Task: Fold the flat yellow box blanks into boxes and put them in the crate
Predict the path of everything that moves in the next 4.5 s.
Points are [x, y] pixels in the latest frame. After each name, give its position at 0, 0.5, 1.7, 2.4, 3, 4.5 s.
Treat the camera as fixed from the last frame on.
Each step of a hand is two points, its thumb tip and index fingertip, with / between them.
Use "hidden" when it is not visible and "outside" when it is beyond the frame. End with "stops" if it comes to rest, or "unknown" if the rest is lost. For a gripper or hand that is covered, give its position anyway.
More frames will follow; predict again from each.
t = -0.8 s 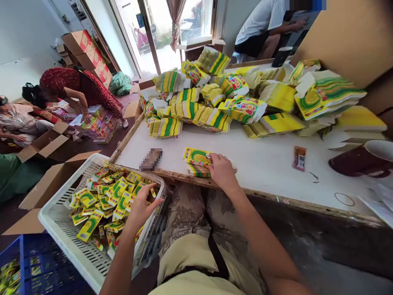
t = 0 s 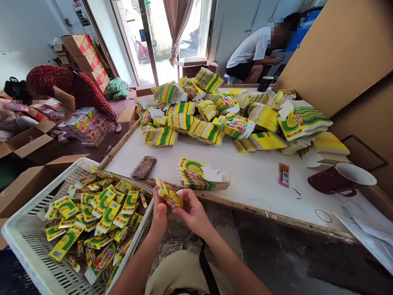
yellow and green box: [168, 194] [174, 201] [176, 210] [178, 212] [174, 210] hidden
left hand: [162, 201]/[168, 185] [164, 198]/[171, 193] [181, 231]/[176, 198] [182, 225]/[178, 203] [177, 223]/[174, 201] [161, 220]/[158, 204]
right hand: [172, 210]/[176, 199] [181, 201]/[180, 199] [183, 214]/[174, 213] [176, 218]/[172, 196] [180, 218]/[175, 220] [203, 177]/[201, 168]

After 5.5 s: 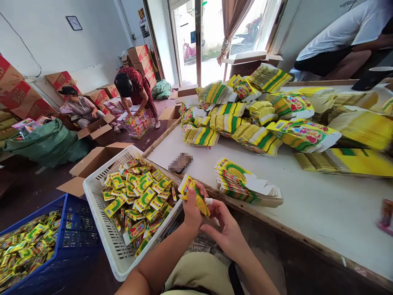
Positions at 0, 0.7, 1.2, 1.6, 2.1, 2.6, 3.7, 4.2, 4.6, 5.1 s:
yellow and green box: [194, 195] [212, 210] [220, 218] [212, 209] [210, 216] [212, 215] hidden hidden hidden hidden
yellow and green box: [243, 174] [243, 174] [243, 174] [243, 174] [243, 174] [243, 174] [234, 170] [206, 194] [207, 196] [212, 210]
left hand: [189, 186]/[201, 190] [216, 229]/[211, 189] [223, 235]/[219, 206] [214, 227]/[213, 201] [211, 232]/[212, 208] [215, 234]/[215, 211] [208, 222]/[209, 204] [195, 186]/[207, 184] unknown
right hand: [202, 221]/[205, 205] [225, 214]/[217, 215] [217, 208]/[213, 196] [215, 216]/[206, 205] [220, 225]/[210, 216] [221, 220]/[214, 220] [247, 185]/[244, 180] [215, 213]/[217, 212] [210, 214]/[214, 203] [223, 209]/[219, 214]

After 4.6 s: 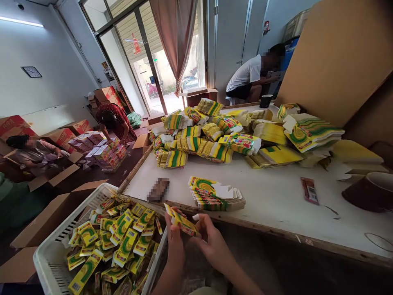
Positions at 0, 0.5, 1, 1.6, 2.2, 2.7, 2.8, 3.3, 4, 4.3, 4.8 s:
yellow and green box: [182, 221] [188, 235] [192, 232] [192, 230] [191, 236] [147, 220] stops
yellow and green box: [210, 186] [210, 186] [210, 186] [210, 186] [210, 186] [210, 186] [206, 185] [173, 216] [187, 226] [193, 230] [194, 235]
right hand: [192, 240]/[193, 226] [202, 229]/[200, 236] [201, 221]/[183, 222] [192, 232]/[186, 212] [199, 241]/[194, 243] [213, 193]/[211, 187] [214, 194]/[211, 188] [184, 238]/[190, 231] [199, 225]/[202, 232] [196, 228]/[198, 209] [195, 224]/[186, 215]

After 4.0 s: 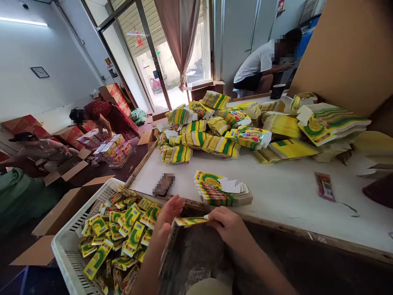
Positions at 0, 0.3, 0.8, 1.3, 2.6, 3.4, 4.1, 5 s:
yellow and green box: [192, 220] [198, 224] [200, 230] [198, 220] [198, 221] [152, 211] hidden hidden
yellow and green box: hidden hidden hidden hidden hidden hidden [222, 185] [181, 205]
left hand: [175, 227]/[183, 200] [205, 246]/[202, 216] [204, 242]/[198, 218] [196, 234]/[191, 212] [200, 234]/[198, 212] [163, 218]/[152, 202] [218, 208]/[219, 177] [176, 196]/[185, 199]
right hand: [205, 219]/[208, 227] [202, 223]/[203, 204] [200, 219]/[192, 210] [203, 224]/[194, 213] [203, 227]/[196, 219] [216, 190]/[214, 181] [223, 194]/[220, 188] [194, 226]/[194, 220]

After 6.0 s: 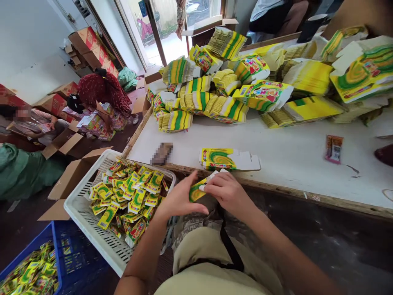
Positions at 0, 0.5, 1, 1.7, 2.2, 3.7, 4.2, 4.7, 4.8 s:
yellow and green box: [225, 158] [225, 158] [225, 158] [225, 158] [222, 158] [182, 180] [197, 185] [182, 182] [187, 184]
left hand: [207, 211]/[199, 174] [211, 207]/[199, 180] [201, 201]/[198, 179] [200, 199]/[198, 181] [159, 186]/[151, 176] [171, 183]/[189, 176] [187, 178]/[187, 174] [179, 184]/[188, 168] [191, 188]/[196, 169]
right hand: [208, 188]/[203, 192] [198, 187]/[194, 173] [206, 193]/[195, 184] [202, 197]/[196, 189] [226, 165]/[228, 154] [193, 193]/[195, 184] [203, 185]/[195, 181] [191, 200]/[186, 187] [194, 195]/[188, 186]

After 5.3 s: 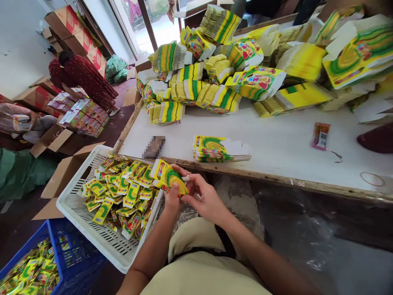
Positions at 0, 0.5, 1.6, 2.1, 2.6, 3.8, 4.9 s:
yellow and green box: [170, 178] [184, 175] [191, 181] [187, 182] [183, 180] hidden hidden
yellow and green box: [217, 145] [217, 145] [217, 145] [217, 145] [217, 145] [179, 173] [193, 187]
left hand: [175, 182]/[182, 173] [176, 172]/[181, 174] [198, 196]/[195, 177] [187, 192]/[183, 174] [182, 189]/[177, 172] [175, 176]/[183, 172] [196, 200]/[195, 189]
right hand: [180, 198]/[182, 182] [193, 178]/[195, 180] [188, 191]/[186, 168] [193, 187]/[184, 177] [191, 186]/[193, 161] [186, 184]/[187, 178] [187, 192]/[185, 168]

